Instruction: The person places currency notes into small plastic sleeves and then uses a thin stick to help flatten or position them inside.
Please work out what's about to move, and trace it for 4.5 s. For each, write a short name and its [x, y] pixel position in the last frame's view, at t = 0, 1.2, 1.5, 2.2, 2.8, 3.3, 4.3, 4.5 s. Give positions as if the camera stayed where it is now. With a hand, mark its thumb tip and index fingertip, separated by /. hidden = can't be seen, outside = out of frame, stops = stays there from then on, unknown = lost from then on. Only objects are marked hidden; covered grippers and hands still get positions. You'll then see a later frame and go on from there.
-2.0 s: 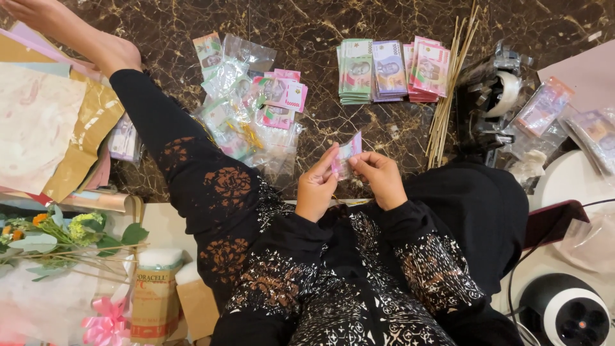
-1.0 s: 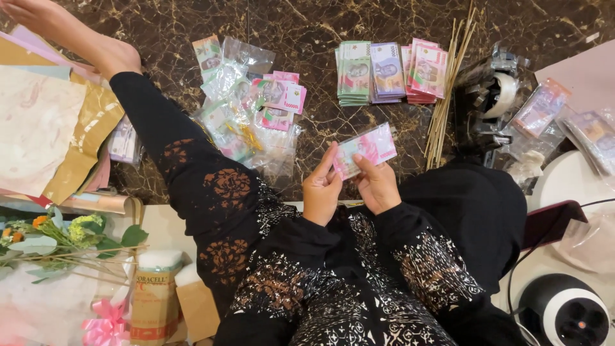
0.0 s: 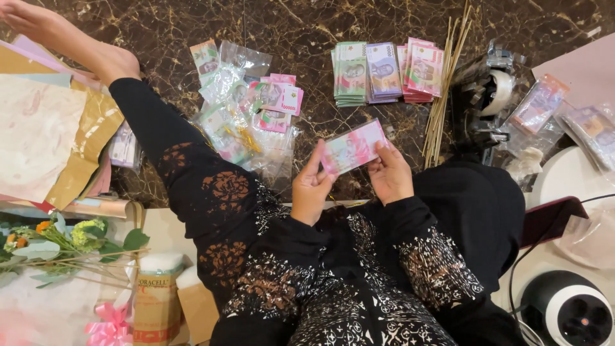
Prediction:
pink banknote in clear sleeve: [353, 147] [328, 170] [342, 174] [339, 163] [435, 66] [423, 69] stops
left hand: [335, 178]/[319, 140] [324, 163]/[324, 160] [333, 182]/[338, 174] [315, 167]/[315, 164] [291, 160]/[294, 155] [289, 161]/[290, 156] [289, 165]/[284, 154] [302, 175]/[300, 161]
right hand: [378, 143]/[381, 140] [351, 159]/[357, 148] [355, 174]/[350, 171] [368, 163]/[370, 153] [434, 95]/[435, 97] [426, 89]/[426, 92] [321, 211]/[319, 201] [321, 201]/[319, 191]

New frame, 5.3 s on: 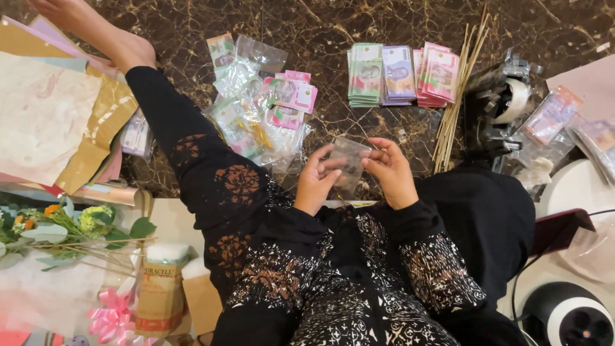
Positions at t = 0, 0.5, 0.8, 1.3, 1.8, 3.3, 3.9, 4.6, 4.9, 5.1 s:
empty clear plastic sleeve: [347, 163] [345, 146] [335, 148] stops
gold twist ties: hidden hidden hidden hidden [341, 176] [367, 161] [355, 163] [361, 159] [354, 161] [338, 164]
left hand: [339, 173]/[333, 147] [314, 160]/[311, 152] [338, 188]/[343, 183] [340, 184]/[339, 181] [329, 181]/[326, 181] [279, 157]/[281, 153] [302, 164]/[304, 161] [237, 143]/[238, 142] [278, 148]/[274, 141] [305, 155]/[302, 148]
right hand: [362, 161]/[369, 140] [366, 154]/[369, 150] [363, 172]/[357, 164] [347, 190]/[347, 184] [352, 175]/[352, 173] [365, 165]/[367, 158] [359, 166]/[359, 158] [361, 159]/[361, 152] [353, 164]/[353, 154] [342, 176]/[341, 158]

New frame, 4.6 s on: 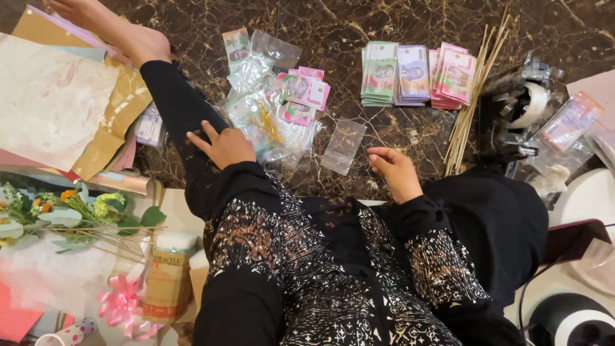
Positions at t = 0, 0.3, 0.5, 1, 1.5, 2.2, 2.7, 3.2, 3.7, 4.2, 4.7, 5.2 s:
gold twist ties: [370, 157] [363, 158] [346, 161] [356, 154] [364, 161] [378, 155] [378, 155] [369, 163] [365, 165] [363, 159] [359, 160] [373, 168]
bundle of clear plastic packets with green notes: [255, 119] [255, 119] [255, 119] [255, 119] [255, 119] [254, 114] [270, 118] [273, 121] [277, 128] stops
left hand: [247, 137]/[248, 136] [286, 143]/[283, 136] [313, 151]/[311, 144] [346, 166]/[347, 157] [353, 178]/[352, 171] [258, 114]/[236, 105] [284, 127]/[267, 113] [276, 127]/[269, 115] [267, 132]/[264, 124] [344, 168]/[346, 155] [352, 171]/[355, 170] [353, 178]/[358, 177]
right hand: [370, 157]/[370, 150] [362, 161]/[362, 152] [350, 173]/[349, 156] [350, 167]/[353, 151] [358, 164]/[357, 159] [381, 148]/[378, 148] [380, 150]/[377, 149] [371, 153]/[370, 155] [367, 156]/[367, 157] [358, 162]/[360, 161] [353, 165]/[358, 162] [356, 168]/[359, 160]

